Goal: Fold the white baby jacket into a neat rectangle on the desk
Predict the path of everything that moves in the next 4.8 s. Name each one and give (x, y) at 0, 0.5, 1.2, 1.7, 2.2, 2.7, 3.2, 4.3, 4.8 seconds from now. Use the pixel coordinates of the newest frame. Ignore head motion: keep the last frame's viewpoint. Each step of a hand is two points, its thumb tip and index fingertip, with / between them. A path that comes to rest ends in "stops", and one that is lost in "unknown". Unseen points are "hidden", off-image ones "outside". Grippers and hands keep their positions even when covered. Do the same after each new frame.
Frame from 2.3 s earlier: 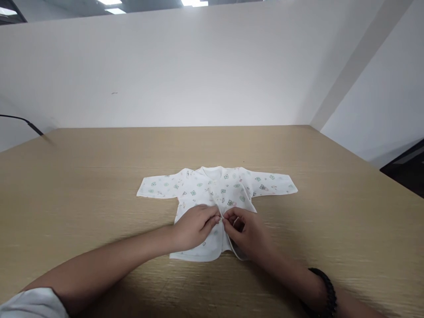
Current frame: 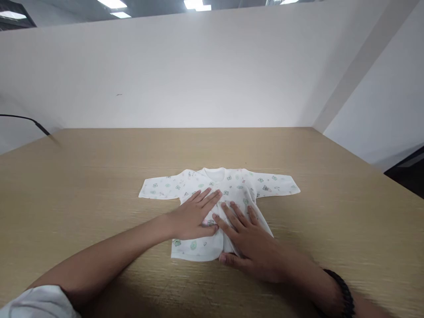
white patterned baby jacket: (219, 208) (219, 208) (217, 211) (218, 217) (222, 208) (213, 180) (212, 194) (214, 203) (214, 203)
left hand: (218, 229)/(223, 196) (201, 190)/(202, 171) (171, 182)/(166, 181) (161, 187)/(160, 183) (159, 178)/(168, 166) (141, 167)/(146, 173) (168, 200)/(176, 186) (203, 218)/(207, 188) (174, 199)/(175, 183)
right hand: (220, 264)/(214, 217) (253, 191)/(247, 180) (275, 186)/(272, 184) (277, 185)/(277, 180) (295, 186)/(278, 182) (294, 187)/(284, 186) (279, 192)/(274, 197) (234, 221)/(230, 187) (269, 206)/(266, 186)

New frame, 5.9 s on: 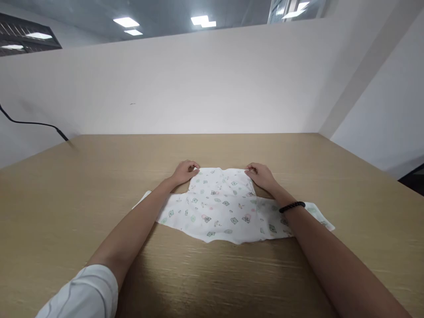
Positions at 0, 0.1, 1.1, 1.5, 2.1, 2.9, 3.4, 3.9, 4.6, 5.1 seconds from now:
left hand: (199, 170)/(199, 171) (197, 168)/(197, 171) (189, 179)/(189, 169) (160, 198)/(150, 198) (153, 193)/(154, 185) (174, 189)/(185, 175) (193, 225)/(204, 206) (194, 241)/(204, 219) (194, 225)/(196, 217) (192, 221)/(205, 212)
right hand: (248, 171)/(246, 171) (250, 169)/(248, 170) (254, 179)/(260, 169) unknown

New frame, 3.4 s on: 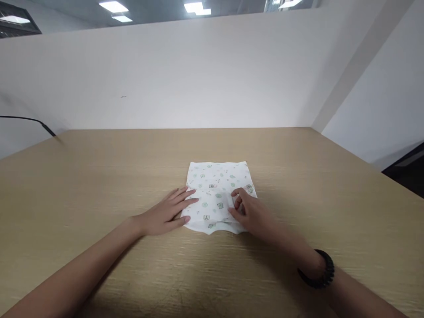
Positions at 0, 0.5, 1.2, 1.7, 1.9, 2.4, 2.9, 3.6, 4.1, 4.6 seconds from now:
left hand: (188, 218)/(199, 200) (190, 233)/(199, 212) (190, 218)/(191, 210) (187, 214)/(200, 206) (187, 214)/(200, 207) (195, 189)/(197, 196) (198, 197)/(196, 191) (193, 191)/(189, 175) (193, 184)/(193, 182) (192, 176)/(191, 179)
right hand: (232, 210)/(232, 201) (240, 215)/(235, 198) (260, 214)/(247, 211) (257, 216)/(242, 207) (258, 216)/(241, 203) (251, 192)/(253, 201) (253, 187)/(255, 193) (251, 186)/(249, 178) (252, 184)/(252, 182) (252, 178)/(254, 180)

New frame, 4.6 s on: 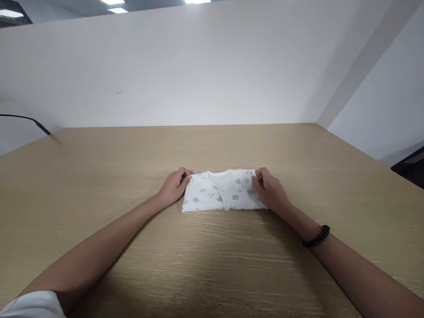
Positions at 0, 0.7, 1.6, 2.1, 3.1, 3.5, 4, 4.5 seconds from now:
left hand: (191, 177)/(190, 180) (202, 200)/(203, 174) (194, 186)/(192, 187) (198, 190)/(195, 185) (212, 211)/(212, 184) (223, 236)/(221, 198) (215, 212)/(214, 187) (202, 204)/(192, 180)
right hand: (254, 179)/(257, 181) (257, 182)/(255, 173) (260, 186)/(261, 189) (259, 187)/(260, 190) (249, 188)/(249, 175) (233, 207)/(226, 187) (238, 199)/(233, 185) (245, 195)/(257, 177)

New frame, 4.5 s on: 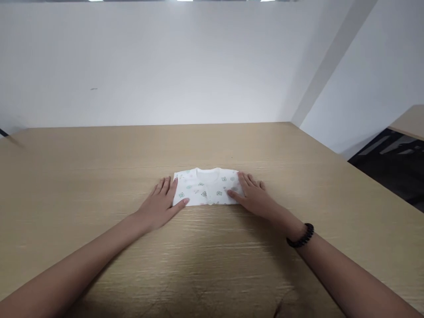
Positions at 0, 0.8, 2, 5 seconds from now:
white patterned baby jacket: (208, 187) (208, 187) (209, 186) (207, 287)
left hand: (187, 202)/(176, 180) (183, 201)/(184, 185) (180, 185)/(176, 178) (206, 309)/(201, 300)
right hand: (228, 190)/(238, 173) (227, 192)/(231, 177) (236, 185)/(241, 179) (215, 317)/(220, 300)

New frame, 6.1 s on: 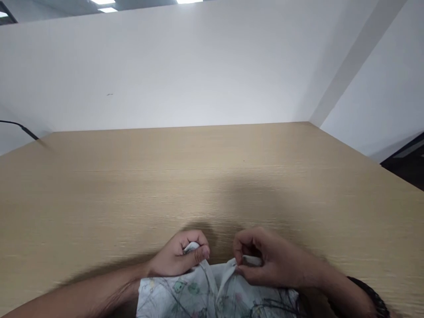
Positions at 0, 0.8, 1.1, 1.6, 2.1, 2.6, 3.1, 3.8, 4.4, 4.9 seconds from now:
white patterned baby jacket: (217, 292) (215, 309) (214, 309) (215, 306) (217, 310) (221, 294) (228, 317) (218, 293) stops
left hand: (215, 252)/(204, 261) (202, 312)/(196, 309) outside/(205, 307) (218, 317)/(206, 304) outside/(210, 306) (186, 297)/(184, 285) unknown
right hand: (242, 279)/(240, 270) (224, 303)/(222, 302) (223, 296)/(229, 308) (225, 304)/(226, 307) outside (261, 266)/(262, 262) outside/(250, 299) (256, 289)/(239, 284) (251, 262)/(250, 277) outside/(264, 285)

